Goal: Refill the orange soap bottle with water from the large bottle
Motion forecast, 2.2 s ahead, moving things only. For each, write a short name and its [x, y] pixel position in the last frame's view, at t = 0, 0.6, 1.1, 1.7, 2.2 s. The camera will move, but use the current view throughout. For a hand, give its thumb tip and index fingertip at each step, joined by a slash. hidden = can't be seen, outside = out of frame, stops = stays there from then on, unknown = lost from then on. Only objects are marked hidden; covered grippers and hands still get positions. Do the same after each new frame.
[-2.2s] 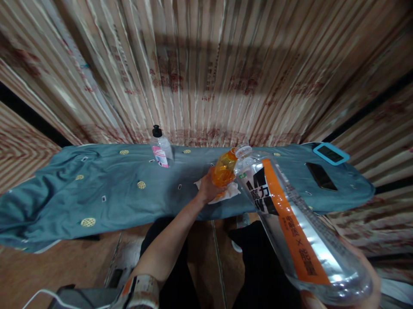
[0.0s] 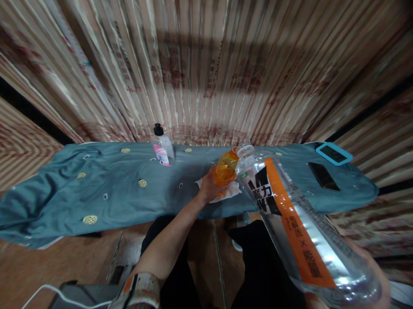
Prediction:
right hand: [284, 281]/[350, 249] [284, 277]/[356, 247] [280, 276]/[355, 247] [285, 280]/[358, 251] [283, 275]/[350, 243]

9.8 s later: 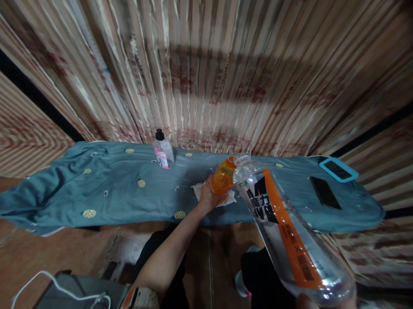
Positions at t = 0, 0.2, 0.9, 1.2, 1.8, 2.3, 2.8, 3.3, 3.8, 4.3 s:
large clear water bottle with orange label: [290, 233] [289, 232] [282, 229] [283, 230] [285, 230] stops
right hand: [292, 282]/[319, 251] [292, 282]/[319, 250] [280, 283]/[313, 246] [291, 279]/[317, 243] [289, 273]/[315, 243] [290, 271]/[318, 244] [286, 277]/[320, 248] [285, 277]/[320, 248] [288, 276]/[327, 245] [288, 273]/[326, 244]

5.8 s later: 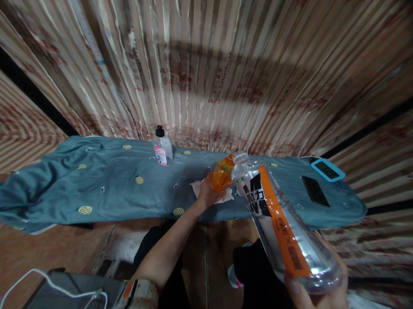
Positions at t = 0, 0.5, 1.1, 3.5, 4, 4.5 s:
right hand: [284, 261]/[317, 234] [285, 261]/[317, 235] [285, 262]/[323, 237] [271, 265]/[313, 236] unknown

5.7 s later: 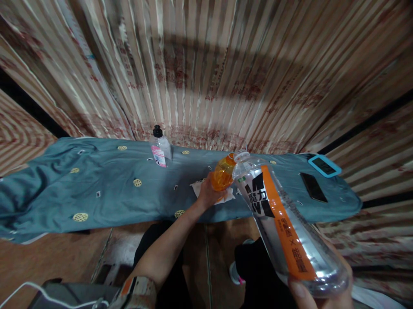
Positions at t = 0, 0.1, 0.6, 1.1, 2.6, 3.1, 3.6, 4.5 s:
right hand: [285, 265]/[322, 236] [288, 265]/[324, 236] [289, 268]/[326, 238] [288, 268]/[325, 238] [291, 269]/[323, 241] [283, 272]/[317, 242] [284, 286]/[316, 246] [279, 276]/[326, 240]

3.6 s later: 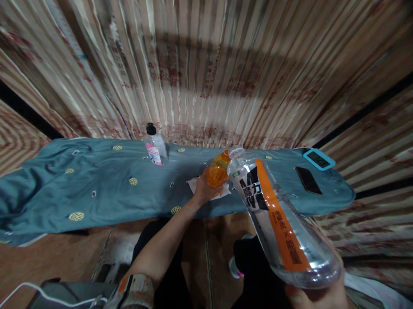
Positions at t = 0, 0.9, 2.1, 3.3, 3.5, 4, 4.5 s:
right hand: [276, 273]/[307, 235] [268, 263]/[315, 229] stops

